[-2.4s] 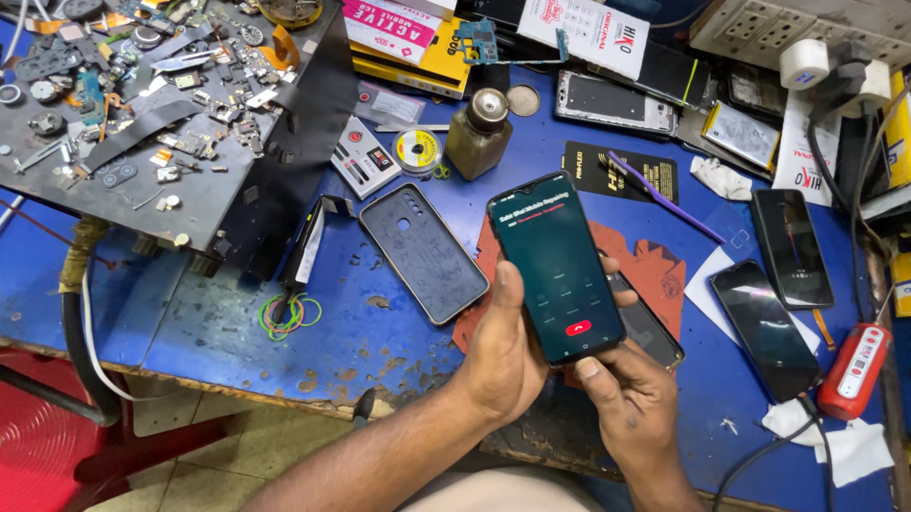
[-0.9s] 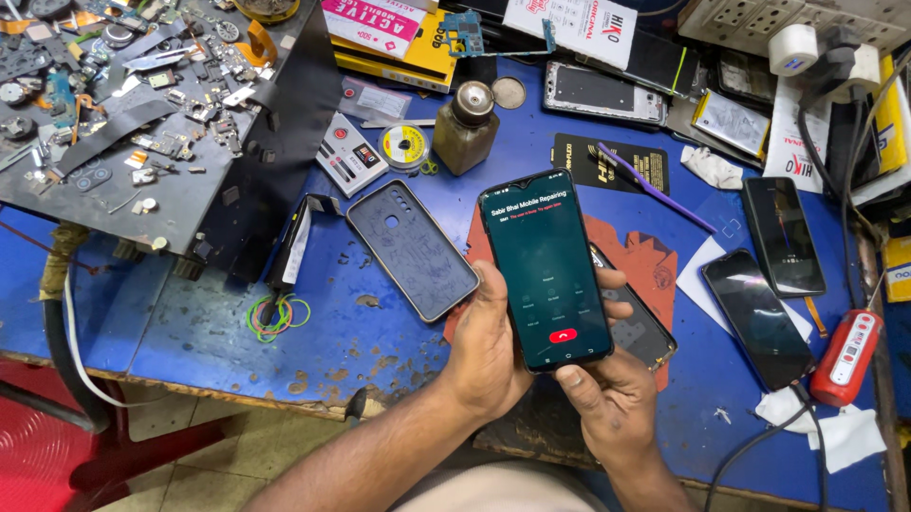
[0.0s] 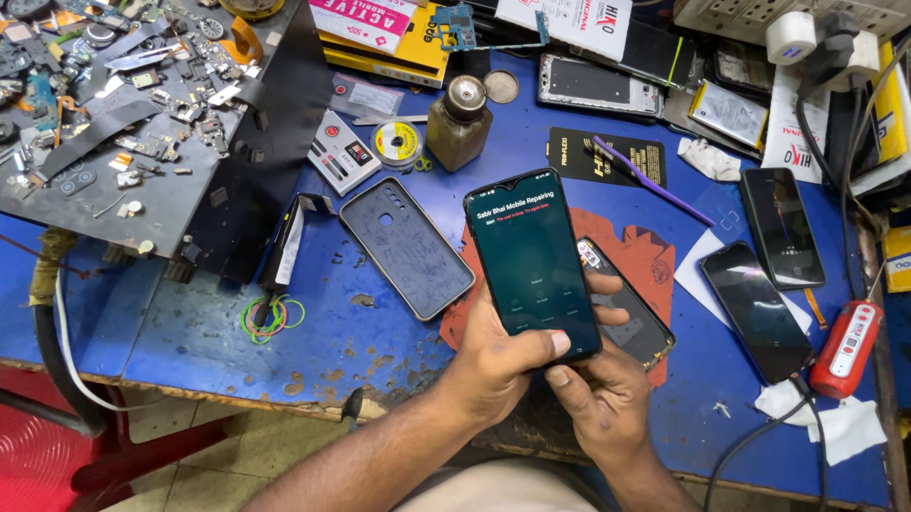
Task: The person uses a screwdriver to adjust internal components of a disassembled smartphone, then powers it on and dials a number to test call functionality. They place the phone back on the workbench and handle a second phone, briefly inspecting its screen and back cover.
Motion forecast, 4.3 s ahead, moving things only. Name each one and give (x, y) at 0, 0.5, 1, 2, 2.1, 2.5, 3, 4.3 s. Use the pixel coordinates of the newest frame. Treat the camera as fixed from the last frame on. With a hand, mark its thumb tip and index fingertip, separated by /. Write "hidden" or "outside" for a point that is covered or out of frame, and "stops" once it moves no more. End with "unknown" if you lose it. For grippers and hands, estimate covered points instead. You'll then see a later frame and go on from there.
smartphone with notched screen: (532, 269) (536, 267) (546, 264) (541, 268) (542, 268) (541, 268) (541, 268) (552, 265)
left hand: (557, 342)/(582, 264) (458, 260)/(578, 243) (480, 254)/(577, 239) (575, 348)/(559, 249) (562, 347)/(559, 245) (534, 361)/(558, 242) (534, 360)/(557, 244) (484, 262)/(583, 266)

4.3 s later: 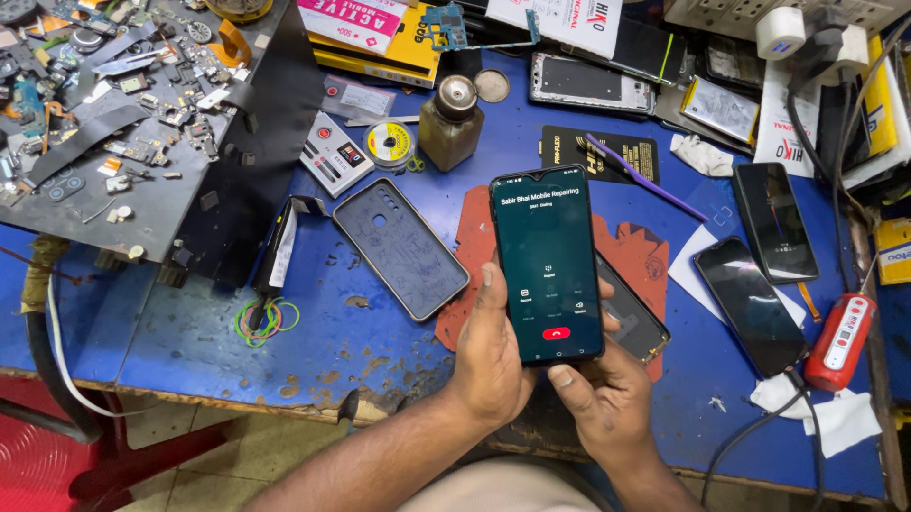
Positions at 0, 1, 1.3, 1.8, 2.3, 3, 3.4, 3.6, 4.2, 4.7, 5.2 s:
smartphone with notched screen: (547, 265) (577, 265) (576, 263) (578, 263) (582, 267) (592, 272) (592, 274) (589, 274) (596, 278) (582, 287) (557, 280)
left hand: (478, 263)/(577, 264) (504, 253)/(626, 277) (499, 255)/(615, 272) (503, 255)/(620, 280) (509, 258)/(624, 286) (521, 264)/(627, 282) (518, 262)/(628, 282) (512, 267)/(619, 287) (522, 259)/(611, 264) (514, 263)/(618, 301) (504, 249)/(599, 277)
right hand: (559, 371)/(552, 339) (662, 360)/(680, 344) (596, 383)/(617, 357) (628, 361)/(644, 349) (632, 371)/(657, 345) (691, 412)/(718, 350) (684, 388)/(713, 340) (685, 370)/(712, 331) (699, 346)/(717, 313) (705, 274)/(702, 239) (651, 263)/(650, 190)

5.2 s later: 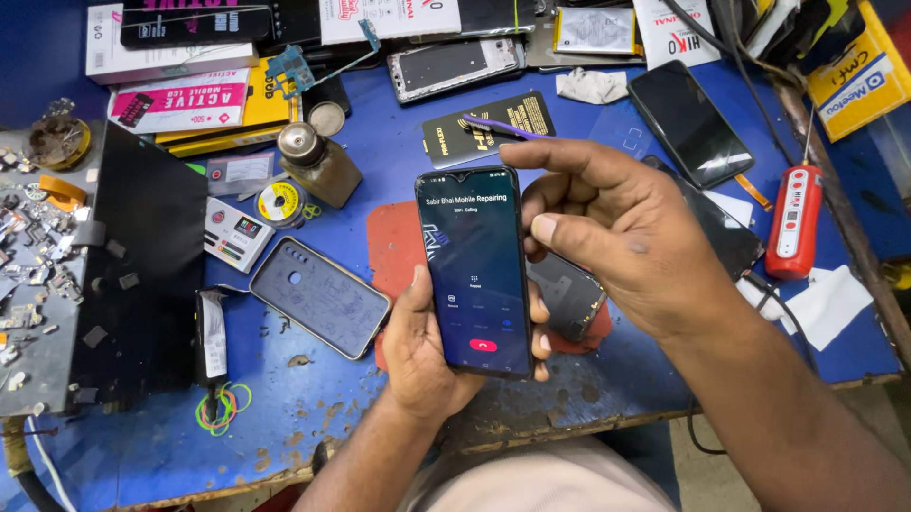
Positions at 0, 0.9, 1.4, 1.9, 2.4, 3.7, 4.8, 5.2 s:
smartphone with notched screen: (474, 272) (474, 277) (478, 276) (476, 281) (478, 282) (477, 293) (505, 271) (514, 276)
left hand: (409, 263)/(517, 252) (413, 266)/(525, 254) (418, 266)/(523, 255) (420, 266)/(523, 265) (419, 268)/(521, 264) (422, 274)/(519, 285) (450, 273)/(529, 267) (456, 277)/(517, 252)
right hand: (539, 229)/(511, 157) (529, 233)/(507, 171) (535, 236)/(514, 174) (531, 241)/(512, 178) (531, 243)/(512, 180) (530, 284)/(510, 194) (583, 289)/(561, 268) (580, 260)/(553, 233)

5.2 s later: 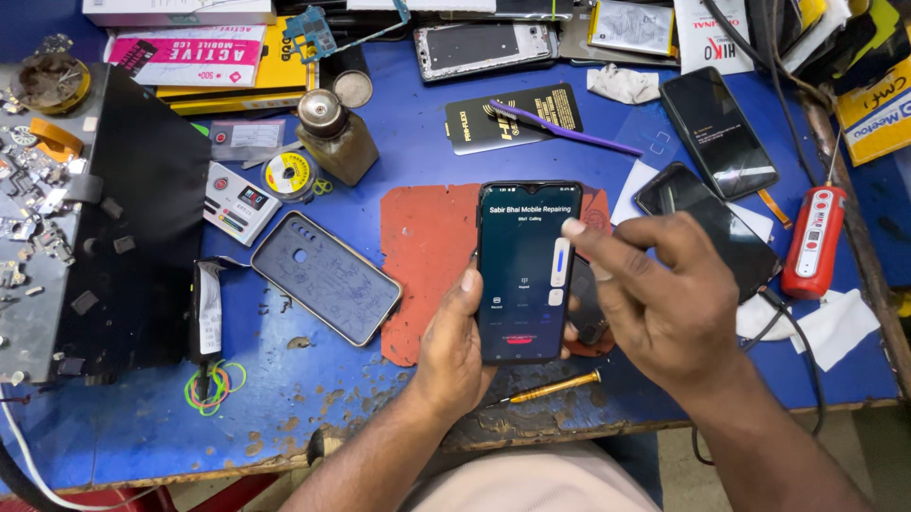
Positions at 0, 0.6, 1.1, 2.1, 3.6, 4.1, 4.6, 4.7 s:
left hand: (467, 268)/(530, 247) (463, 270)/(531, 260) (463, 271)/(542, 263) (465, 270)/(536, 264) (464, 273)/(532, 255) (464, 273)/(540, 265) (463, 275)/(520, 253) (463, 274)/(520, 253)
right hand: (597, 261)/(575, 231) (607, 309)/(582, 282) (605, 311)/(591, 282) (605, 329)/(583, 299) (599, 325)/(575, 300) (604, 328)/(586, 300) (599, 331)/(573, 304) (596, 331)/(570, 304)

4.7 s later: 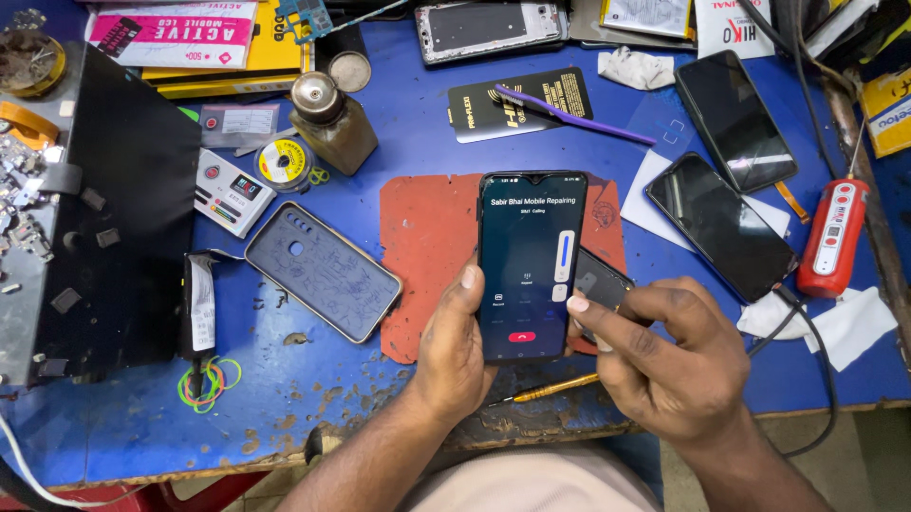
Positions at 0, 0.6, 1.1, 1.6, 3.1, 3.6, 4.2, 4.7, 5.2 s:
smartphone with notched screen: (530, 266) (532, 266) (533, 266) (522, 261) (517, 248) (535, 231) (550, 251) (537, 268) (542, 247)
left hand: (465, 266)/(524, 244) (466, 263)/(555, 256) (468, 262)/(542, 247) (460, 259)/(529, 254) (457, 245)/(548, 264) (494, 255)/(559, 223) (477, 237)/(495, 226) (473, 249)/(489, 239) (474, 235)/(482, 232)
right hand: (603, 326)/(577, 299) (628, 319)/(610, 288) (593, 313)/(586, 276) (574, 370)/(547, 348) (593, 344)/(588, 324) (550, 346)/(602, 216) (529, 318)/(601, 202) (529, 324)/(596, 225) (535, 298)/(597, 203)

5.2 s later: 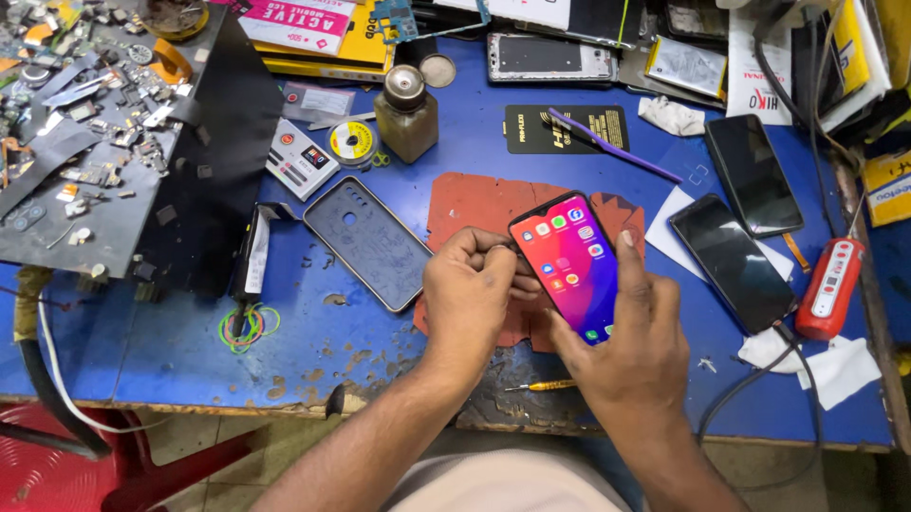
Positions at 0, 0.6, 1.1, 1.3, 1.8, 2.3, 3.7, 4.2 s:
smartphone with notched screen: (571, 269) (587, 261) (621, 251) (608, 261) (581, 275) (576, 276) (566, 306) (535, 305)
small SIM card tray: hidden (531, 253) (490, 218) (467, 207) stops
dark teal phone back cover: hidden hidden hidden hidden hidden hidden (561, 253) (540, 217)
left hand: (507, 250)/(514, 249) (520, 244)/(532, 228) (482, 223)/(493, 209) (459, 199)/(470, 190) (466, 207)/(455, 194) (491, 217)/(482, 201) (497, 333)/(525, 222) (507, 324)/(529, 230)
right hand: (555, 317)/(630, 235) (560, 316)/(629, 225) (590, 302)/(658, 230) (592, 312)/(644, 235) (579, 327)/(614, 251) (569, 328)/(609, 250) (637, 297)/(685, 227) (555, 280)/(541, 263)

